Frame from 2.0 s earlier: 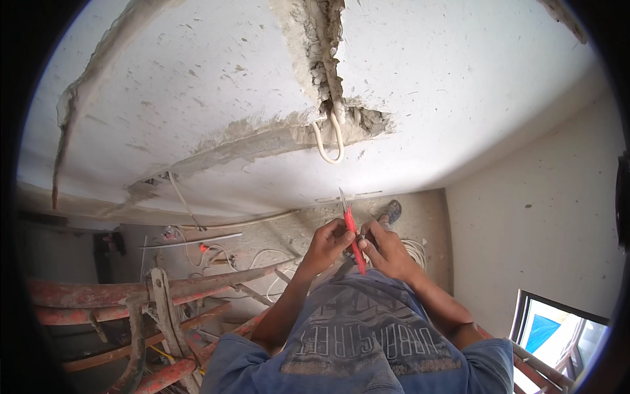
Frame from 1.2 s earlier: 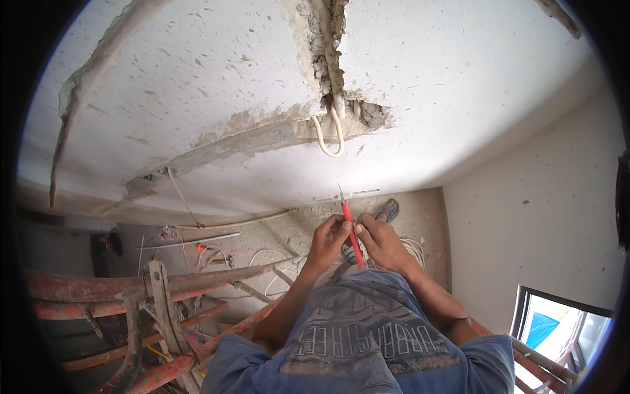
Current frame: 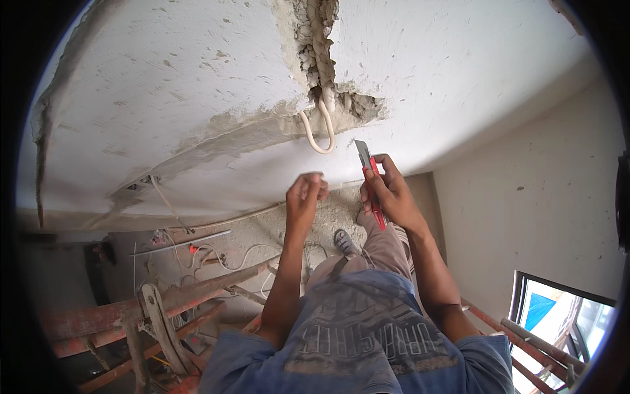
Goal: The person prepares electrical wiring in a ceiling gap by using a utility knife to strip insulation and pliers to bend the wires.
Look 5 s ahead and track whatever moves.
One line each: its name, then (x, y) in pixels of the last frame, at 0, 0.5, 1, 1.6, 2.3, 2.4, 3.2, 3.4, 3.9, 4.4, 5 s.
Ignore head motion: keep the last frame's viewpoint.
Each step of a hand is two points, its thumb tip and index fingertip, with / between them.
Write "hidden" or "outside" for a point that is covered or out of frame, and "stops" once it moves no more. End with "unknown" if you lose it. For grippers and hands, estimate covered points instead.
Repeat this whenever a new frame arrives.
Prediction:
red utility knife: (371, 183) (362, 169) (372, 187) hidden hidden hidden (338, 139) (338, 140) (337, 142) (363, 204) (356, 206)
left hand: (318, 176)/(327, 181) (334, 159)/(336, 158) (317, 142)/(317, 136) (314, 140)/(311, 146) stops
right hand: (368, 172)/(365, 177) (350, 147)/(353, 152) (342, 138)/(345, 142) (337, 136)/(342, 141) (337, 138)/(342, 143) (337, 139)/(342, 143) (338, 142)/(342, 144) (338, 143)/(341, 145) (338, 146)/(342, 150) (336, 148)/(340, 153) (335, 152)/(336, 158)

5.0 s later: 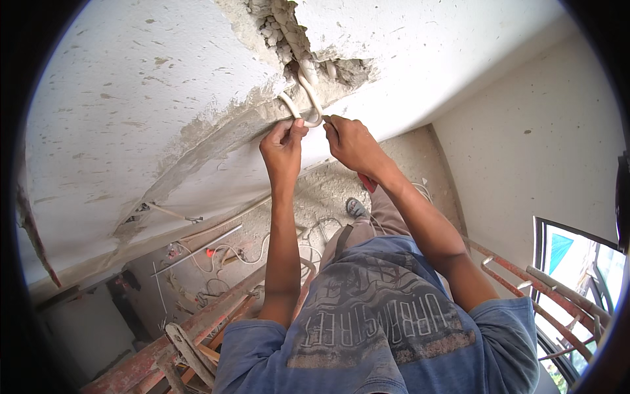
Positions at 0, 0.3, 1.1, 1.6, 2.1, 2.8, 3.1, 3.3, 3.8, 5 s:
red utility knife: (364, 179) (363, 182) (359, 156) (341, 145) (335, 133) (388, 220) (391, 210) (381, 168) (362, 112) (348, 138)
white electrical cable loop: (312, 122) (312, 124) (316, 109) (309, 113) (309, 106) (314, 106) (315, 105) (313, 108) (314, 103) (308, 99)
left hand: (300, 119)/(302, 125) (298, 121)/(301, 127) (322, 117)/(313, 119) (310, 113)/(312, 122) (309, 112)/(311, 120) (324, 113)/(315, 114) (313, 107)/(314, 114) (308, 107)/(310, 113) (312, 107)/(313, 113) (310, 116)/(307, 117)
right hand: (329, 126)/(332, 132) (330, 129)/(331, 133) (342, 136)/(341, 141) (324, 118)/(319, 121) (320, 111)/(319, 121) (374, 190)/(366, 197) (382, 200)/(371, 205) (376, 156)/(365, 161) (356, 115)/(360, 118) (326, 118)/(329, 113)

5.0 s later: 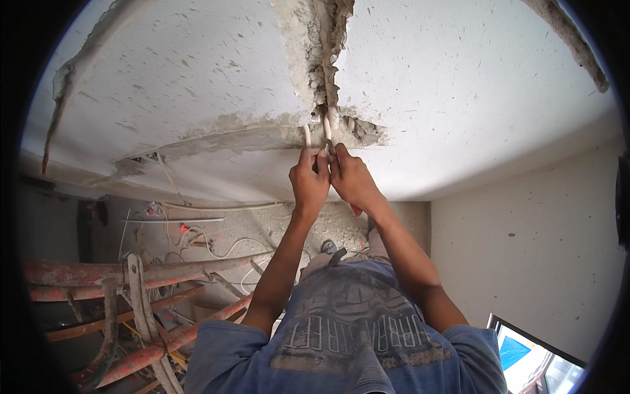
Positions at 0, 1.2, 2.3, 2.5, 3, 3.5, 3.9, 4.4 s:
red utility knife: (344, 183) (346, 197) (335, 160) (336, 159) (323, 173) (334, 176) (337, 163) (334, 165)
white electrical cable loop: (327, 138) (326, 154) (318, 162) stops
left hand: (322, 152)/(319, 152) (323, 150)/(318, 148) (338, 193)/(332, 179) (347, 195)/(341, 179) (333, 203)/(327, 187) (318, 196)/(314, 179) (290, 156)/(296, 157) (264, 178)/(272, 181)
right hand: (333, 159)/(338, 157) (336, 174)/(340, 176) (335, 160)/(341, 170) (335, 161)/(341, 172) (320, 173)/(324, 180) (331, 177)/(336, 181) (338, 166)/(342, 171) (332, 166)/(335, 173)

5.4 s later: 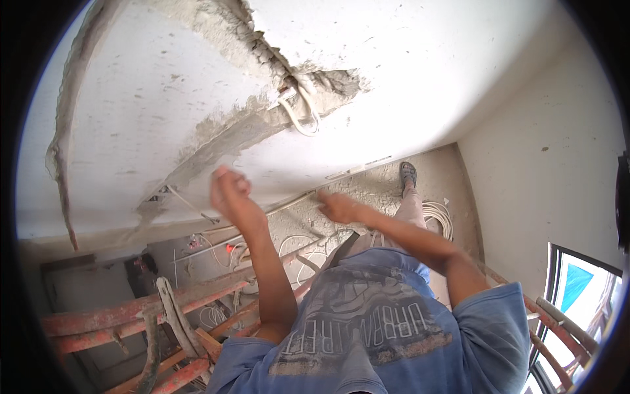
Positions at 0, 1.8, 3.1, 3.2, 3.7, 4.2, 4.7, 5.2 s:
red utility knife: (320, 198) (316, 169) (316, 156) (305, 170) (322, 159) (293, 159) (349, 204) (409, 205)
left hand: (223, 170)/(236, 179) (238, 232)/(254, 249) (298, 213)/(303, 234) (302, 212)/(306, 235) (291, 246)/(299, 260) (292, 246)/(297, 261) (303, 159)/(314, 161) (309, 136)/(319, 135)
right hand: (317, 211)/(315, 201) (310, 176)/(317, 176) (308, 164)/(314, 161) (302, 174)/(306, 169) (312, 159)/(315, 165) (275, 175)/(277, 177) (348, 212)/(352, 207) (398, 209)/(401, 208)

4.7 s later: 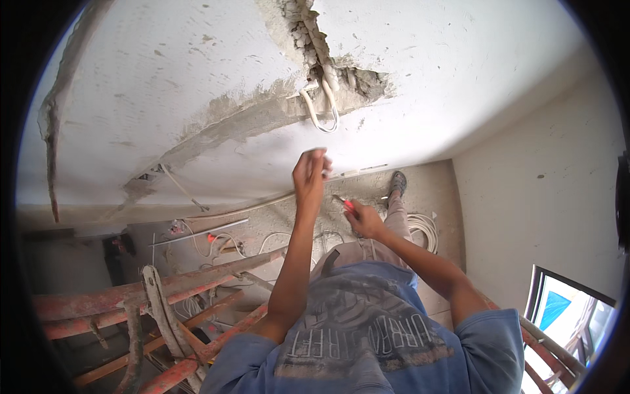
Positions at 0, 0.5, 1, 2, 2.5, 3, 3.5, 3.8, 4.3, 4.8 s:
red utility knife: (348, 206) (409, 214) (375, 163) (369, 163) (361, 152) (440, 261) (399, 306) (427, 230) (351, 158) (327, 147)
left hand: (317, 152)/(326, 156) (327, 130)/(336, 131) (325, 125)/(333, 137) (327, 129)/(331, 136) (317, 130)/(320, 130) (272, 191)/(314, 182) unknown
right hand: (346, 213)/(351, 209) (398, 217)/(400, 216) (369, 166)/(367, 163) (353, 158)/(352, 161) (344, 139)/(341, 143) (442, 255)/(440, 254) (400, 302)/(399, 303) (428, 221)/(424, 226) (342, 157)/(349, 154) (316, 147)/(332, 145)

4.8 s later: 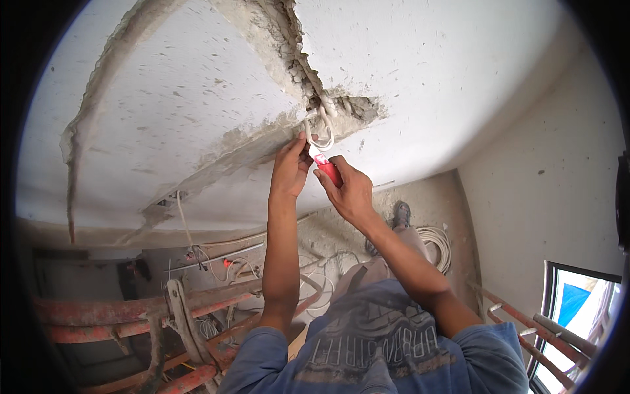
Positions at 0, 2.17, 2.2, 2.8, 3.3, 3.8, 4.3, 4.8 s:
red utility knife: (328, 170) (354, 172) (346, 174) (339, 169) (451, 215) (435, 298) (429, 294) (411, 281)
white electrical cable loop: (322, 145) (316, 151) (315, 151) (321, 150) (323, 151) (318, 147) (230, 135) hidden
left hand: (300, 134)/(312, 134) (297, 139)/(309, 140) (297, 139)/(308, 141) (301, 139)/(312, 139) (310, 147)/(320, 150) (325, 152)/(332, 161) (362, 254)/(357, 254) (354, 298)/(344, 277)
right hand: (319, 172)/(333, 168) (349, 170)/(356, 163) (338, 174)/(347, 166) (330, 170)/(339, 163) (450, 209)/(448, 217) (431, 292)/(435, 295) (431, 290)/(432, 296) (414, 279)/(415, 281)

